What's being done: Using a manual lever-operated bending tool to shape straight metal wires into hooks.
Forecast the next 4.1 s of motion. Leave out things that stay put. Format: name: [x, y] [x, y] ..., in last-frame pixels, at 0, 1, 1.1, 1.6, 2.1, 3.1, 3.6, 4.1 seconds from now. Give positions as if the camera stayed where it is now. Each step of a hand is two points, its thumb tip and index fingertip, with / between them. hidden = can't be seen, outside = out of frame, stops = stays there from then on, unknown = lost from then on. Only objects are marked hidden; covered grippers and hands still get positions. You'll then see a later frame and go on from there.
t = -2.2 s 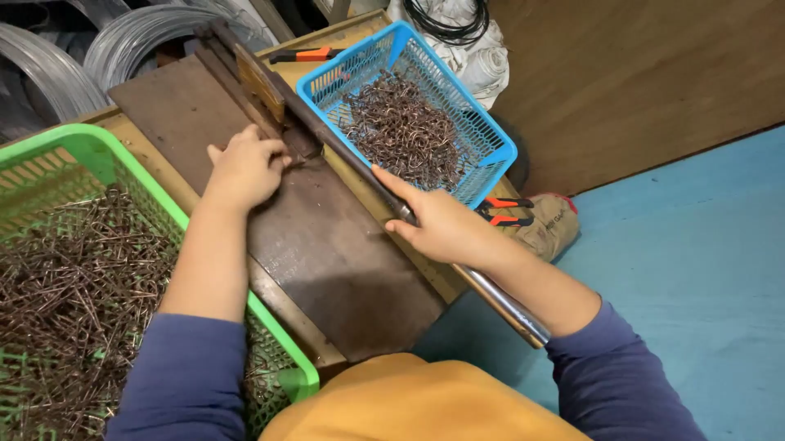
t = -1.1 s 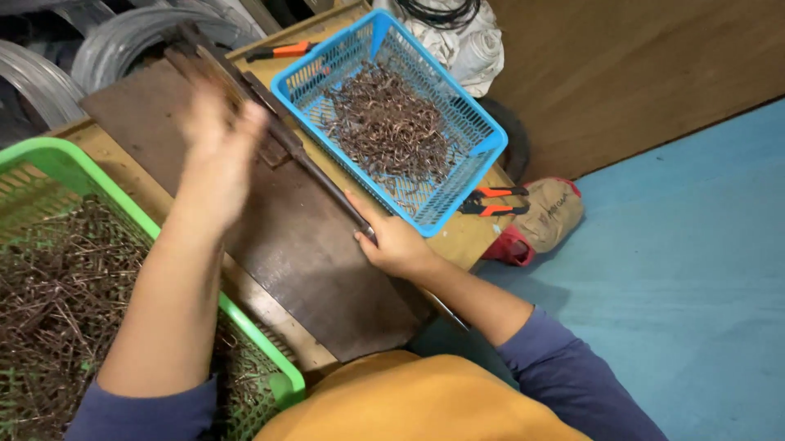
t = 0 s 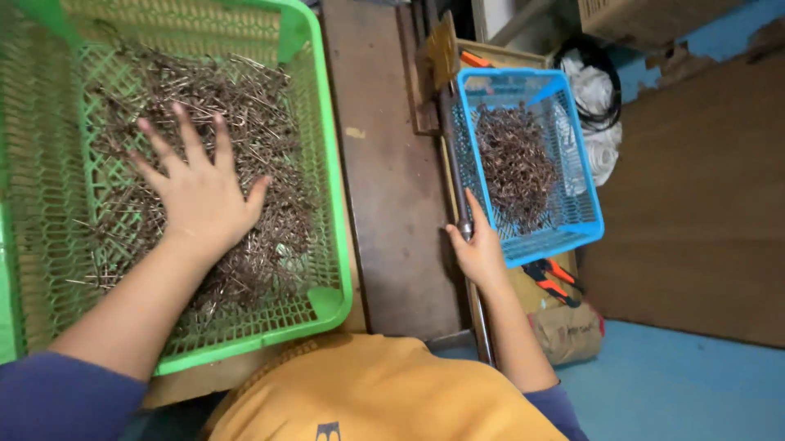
small bunch of copper wires: hidden hidden hidden [244, 160] [222, 175] [231, 154] [239, 161] [267, 168]
left hand: [272, 176]/[217, 109] [232, 183]/[239, 175] [226, 186]/[236, 177] [246, 170]/[249, 157] [233, 151]/[231, 151] [245, 176]/[237, 138] [245, 175]/[238, 152] [266, 174]/[265, 156]

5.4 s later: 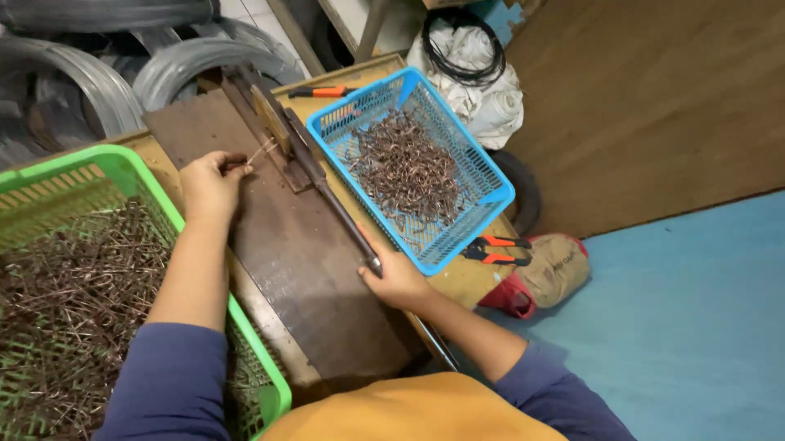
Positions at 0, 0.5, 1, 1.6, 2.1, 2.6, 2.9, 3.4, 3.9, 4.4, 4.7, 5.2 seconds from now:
long metal lever handle: [362, 244] [367, 240] [366, 220] [363, 223] [358, 247] stops
small bunch of copper wires: [260, 152] [256, 150] [262, 154] [274, 148] [277, 144] [276, 144] [276, 144] [261, 150] stops
left hand: [248, 166]/[245, 157] [242, 161]/[239, 150] [254, 162]/[248, 150] [271, 152]/[263, 139] [272, 152]/[264, 140] [273, 152]/[262, 139] [271, 150]/[263, 136] [228, 146]/[215, 97] [394, 192]/[395, 144] [390, 192]/[391, 153] [392, 192]/[391, 152] [396, 196]/[391, 157]
right hand: [359, 274]/[358, 223] [366, 271]/[358, 218] [371, 250]/[359, 198] [364, 257]/[351, 200] [354, 273]/[347, 219] [355, 272]/[347, 221] [353, 270]/[347, 221] [358, 265]/[347, 217] [353, 265]/[352, 223] [347, 269]/[355, 221] [349, 271]/[356, 223] [353, 272]/[359, 230]

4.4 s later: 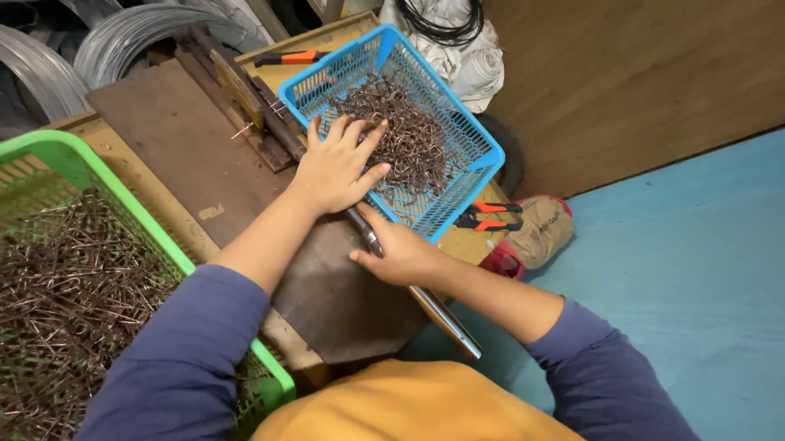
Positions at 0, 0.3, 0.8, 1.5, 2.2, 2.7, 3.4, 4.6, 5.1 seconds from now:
long metal lever handle: [359, 224] [364, 228] [362, 228] [360, 221] [358, 222] [359, 227] [360, 227] [362, 227] [373, 210]
left hand: [388, 169]/[384, 125] [390, 168]/[384, 125] [393, 172]/[384, 130] [394, 178]/[389, 136] [392, 179]/[383, 135] [230, 112]/[194, 104] [247, 133]/[240, 132] [246, 132]/[241, 132] [249, 148]/[245, 147]
right hand: [350, 254]/[353, 202] [353, 256]/[355, 204] [356, 256]/[357, 212] [366, 245]/[364, 215] [365, 246]/[360, 216] [365, 253]/[363, 220] [361, 257]/[351, 203] [364, 257]/[360, 200] [374, 248]/[370, 177]

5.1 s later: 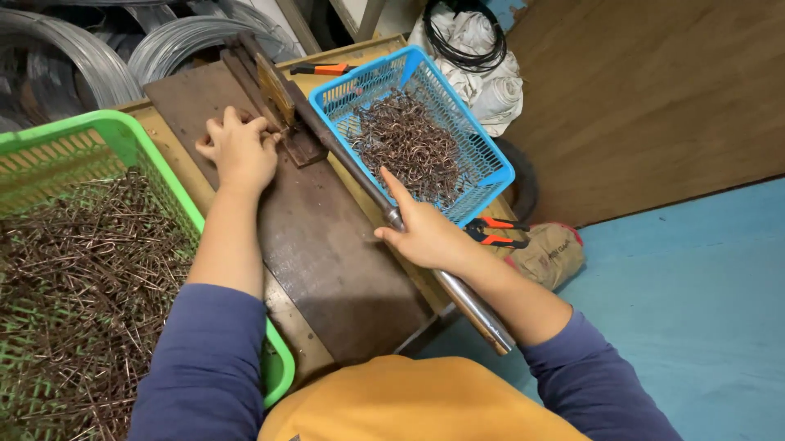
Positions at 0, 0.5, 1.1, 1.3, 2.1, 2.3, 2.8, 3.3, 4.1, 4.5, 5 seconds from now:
long metal lever handle: [380, 201] [373, 219] [367, 222] [366, 222] [366, 224] [368, 222] [374, 210] [380, 206] stops
small bunch of copper wires: [275, 132] [266, 159] [279, 220] [282, 238] hidden hidden hidden hidden hidden hidden hidden
left hand: [274, 140]/[270, 138] [257, 158]/[255, 156] [252, 184]/[247, 185] [252, 227]/[245, 209] [240, 289]/[135, 219] [186, 280]/[50, 263] [166, 285]/[114, 251] [125, 294]/[107, 270] [75, 300]/[43, 262] [131, 294]/[107, 297] [138, 286]/[100, 270]
right hand: [377, 236]/[381, 170] [371, 247]/[373, 192] [365, 243]/[368, 200] [365, 243]/[368, 201] [365, 245]/[364, 207] [363, 244]/[363, 204] [370, 235]/[373, 197] [377, 229]/[381, 200] [377, 231]/[380, 203] stops

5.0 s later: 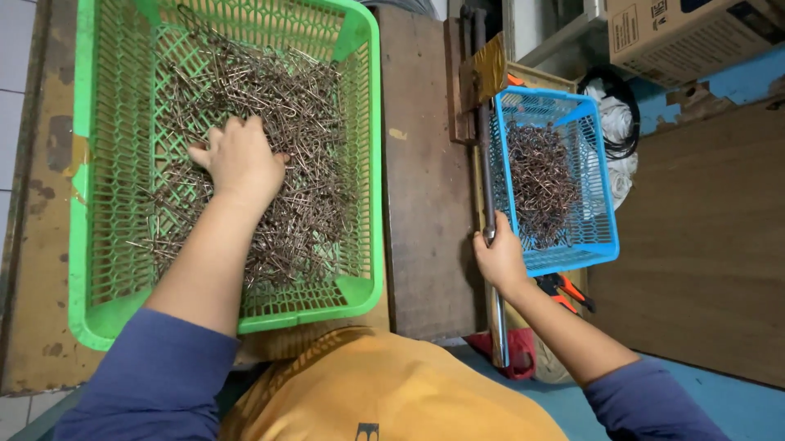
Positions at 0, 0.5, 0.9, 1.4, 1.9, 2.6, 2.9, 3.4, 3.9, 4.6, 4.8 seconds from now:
long metal lever handle: [488, 216] [488, 216] [486, 216] [486, 216] [486, 216] [483, 217] [487, 220] [485, 219] [515, 211] [529, 204] [512, 207]
small bunch of copper wires: hidden [269, 134] [267, 116] [281, 130] [278, 107] [244, 110] [270, 117] [420, 123] [431, 110] [443, 97] [450, 97]
left hand: [280, 158]/[261, 128] [285, 143]/[277, 140] [274, 131]/[258, 102] [281, 129]/[279, 115] [273, 116]/[273, 96] [248, 122]/[246, 106] [266, 120]/[264, 105] [399, 136]/[396, 117] [418, 98]/[409, 89] [442, 95]/[435, 85] [450, 97]/[444, 88]
right hand: [477, 233]/[486, 215] [475, 233]/[486, 215] [475, 234]/[485, 216] [474, 235]/[483, 217] [472, 234]/[481, 215] [473, 234]/[482, 216] [475, 239]/[502, 198] [469, 237]/[492, 195] [505, 242]/[520, 188] [519, 236]/[530, 182] [503, 235]/[516, 184]

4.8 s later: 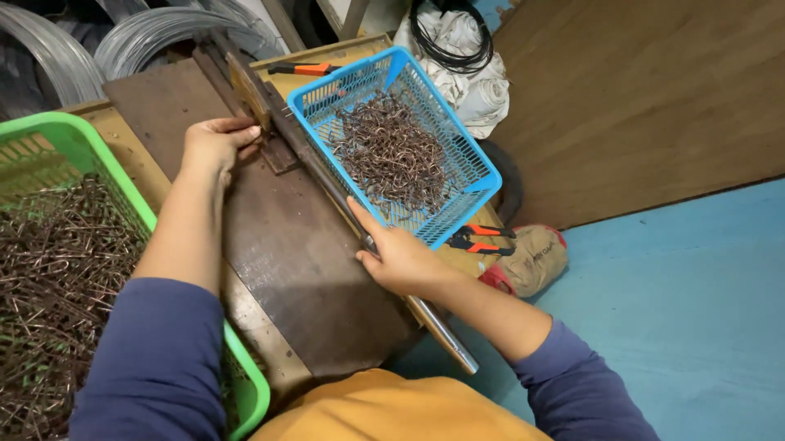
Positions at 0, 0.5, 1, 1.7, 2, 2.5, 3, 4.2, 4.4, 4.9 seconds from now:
left hand: [260, 127]/[251, 120] [256, 124]/[245, 120] [256, 119]/[245, 114] [251, 135]/[247, 133] [253, 134]/[250, 134] [255, 127]/[242, 106] [247, 115]/[207, 74] [253, 134]/[250, 131] stops
right hand: [361, 259]/[348, 200] [353, 256]/[345, 200] [353, 256]/[343, 199] [359, 261]/[349, 205] [355, 260]/[345, 204] [356, 250]/[343, 193] [358, 257]/[350, 203] [357, 258]/[348, 202] [352, 263]/[347, 204] [351, 274]/[352, 199]

